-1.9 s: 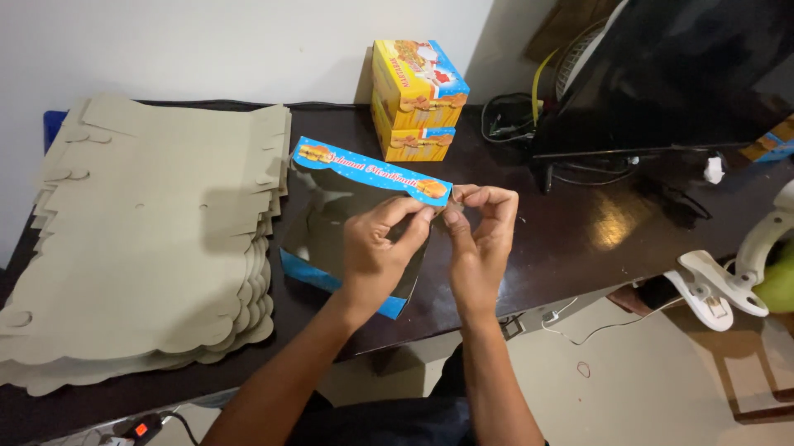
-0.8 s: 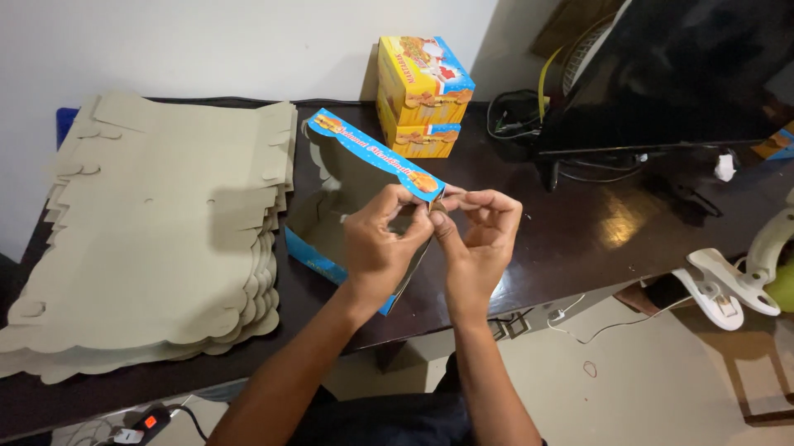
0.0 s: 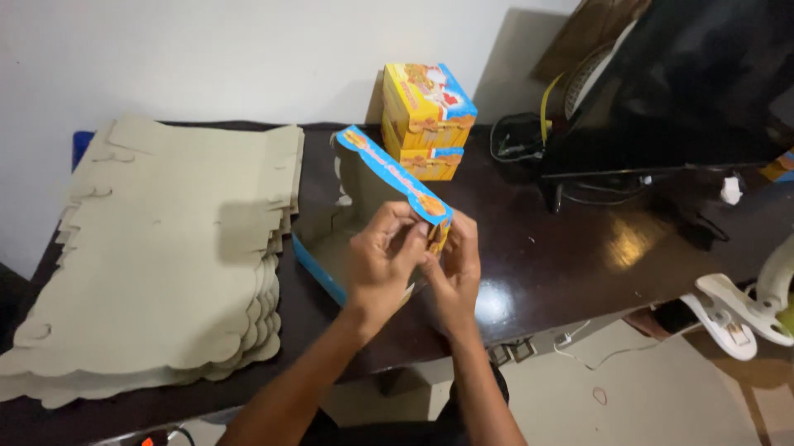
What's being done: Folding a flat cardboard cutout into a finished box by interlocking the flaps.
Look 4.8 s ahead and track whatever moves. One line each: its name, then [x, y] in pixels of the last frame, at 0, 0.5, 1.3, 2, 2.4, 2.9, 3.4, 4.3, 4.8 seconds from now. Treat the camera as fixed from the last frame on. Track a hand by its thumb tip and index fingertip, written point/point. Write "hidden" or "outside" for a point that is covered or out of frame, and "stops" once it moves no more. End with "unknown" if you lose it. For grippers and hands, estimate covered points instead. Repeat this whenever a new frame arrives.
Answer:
yellow and blue martabak box: [362, 229] [368, 229] [412, 235] [410, 225] [409, 230] [408, 231] [416, 235] [411, 266] [411, 267]
left hand: [427, 226]/[429, 217] [451, 235]/[434, 228] [440, 227]/[437, 234] [348, 208]/[340, 178] [342, 217]/[323, 230] [358, 207]/[354, 196] [361, 220]/[356, 199] [339, 247]/[352, 211] [332, 262]/[345, 227]
right hand: [418, 252]/[444, 211] [416, 259]/[444, 227] [454, 272]/[462, 189] [422, 294]/[454, 215] [459, 261]/[470, 202] [467, 229]/[471, 205] [472, 234]/[474, 219] [471, 239]/[471, 223] [476, 257]/[487, 231]

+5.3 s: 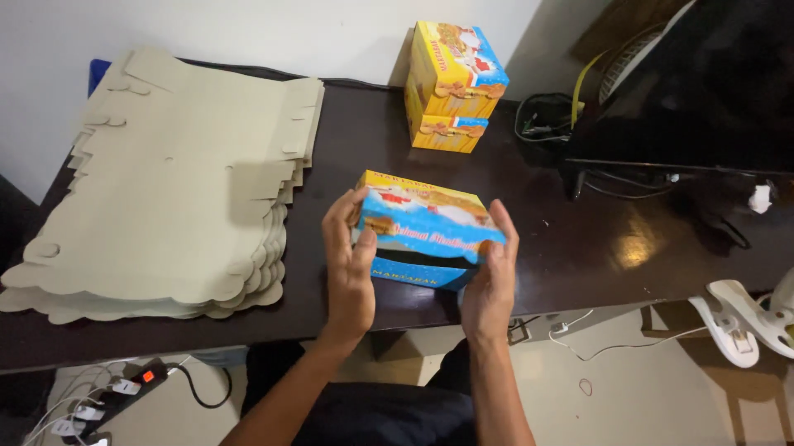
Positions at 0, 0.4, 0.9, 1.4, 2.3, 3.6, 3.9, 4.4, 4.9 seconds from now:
yellow and blue martabak box: [422, 230] [418, 223] [420, 223] [421, 224] [425, 219] [412, 212] [416, 214] stops
left hand: [370, 232]/[362, 193] [380, 228]/[361, 212] [395, 261]/[375, 214] [392, 250]/[374, 212] [402, 250]/[377, 207] [368, 247]/[372, 201] [375, 250]/[379, 206] [378, 259]/[394, 207] [379, 256]/[390, 208]
right hand: [497, 242]/[501, 204] [473, 245]/[471, 220] [439, 270]/[478, 219] [446, 261]/[480, 225] [484, 242]/[497, 215] [465, 245]/[492, 216] [469, 241]/[494, 213] [471, 237]/[495, 208] [468, 235]/[493, 206]

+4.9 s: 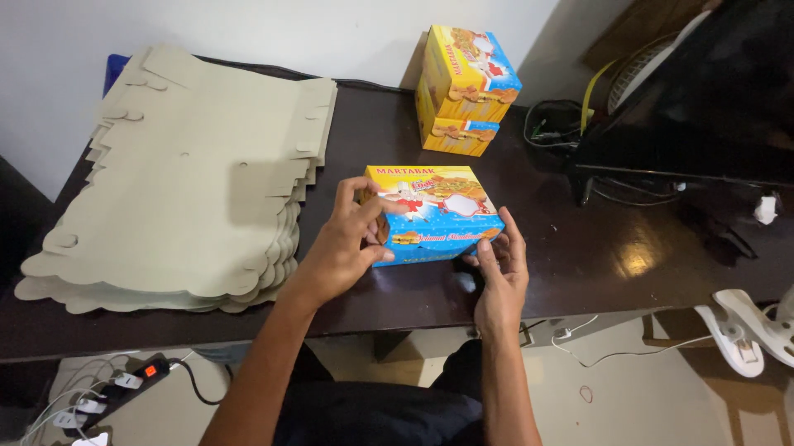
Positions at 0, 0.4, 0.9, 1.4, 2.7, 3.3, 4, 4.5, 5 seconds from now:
yellow and blue martabak box: [432, 213] [432, 215] [433, 213] [433, 210] [432, 207] [431, 210] [432, 207] [434, 210] [458, 204]
left hand: [393, 258]/[405, 211] [396, 267]/[410, 206] [397, 258]/[380, 191] [402, 244]/[385, 186] [400, 259]/[388, 197] [397, 258]/[388, 197] [398, 259]/[389, 198] [405, 261]/[390, 201] [406, 245]/[385, 204]
right hand: [481, 239]/[506, 211] [481, 239]/[509, 212] [473, 243]/[509, 213] [474, 242]/[510, 211] [461, 251]/[502, 219] [457, 254]/[502, 219] [457, 255]/[501, 220] [458, 257]/[512, 225] [463, 253]/[531, 229]

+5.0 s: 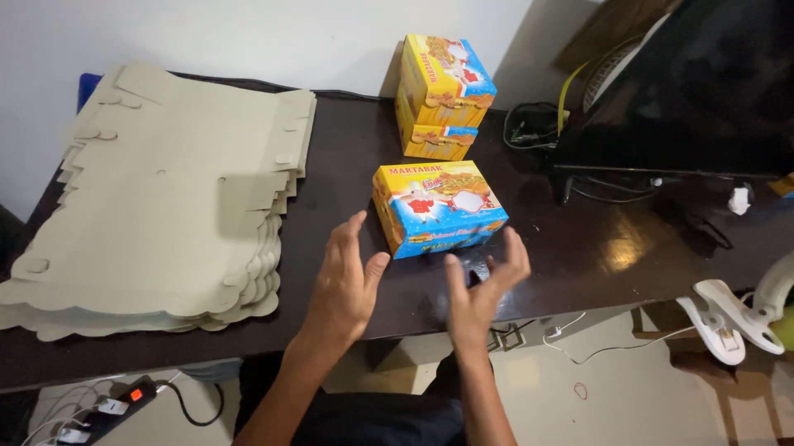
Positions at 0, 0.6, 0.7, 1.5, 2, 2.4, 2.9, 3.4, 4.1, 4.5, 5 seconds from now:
yellow and blue martabak box: [438, 208] [374, 190] [369, 187] [361, 127] [363, 109] stops
left hand: [387, 251]/[365, 212] [360, 248]/[363, 247] [361, 248]/[363, 242] [375, 255]/[374, 247] [377, 260]/[375, 251] [381, 267]/[380, 253] [316, 235]/[309, 218] [271, 236]/[224, 235] [285, 196]/[243, 203] [284, 196]/[244, 177] [247, 184]/[242, 192]
right hand: [446, 257]/[511, 230] [380, 254]/[407, 204] [382, 244]/[403, 194] [376, 184]/[364, 166] [369, 184]/[350, 162] [379, 196]/[351, 157] [383, 192]/[361, 173] [382, 189]/[361, 176] stops

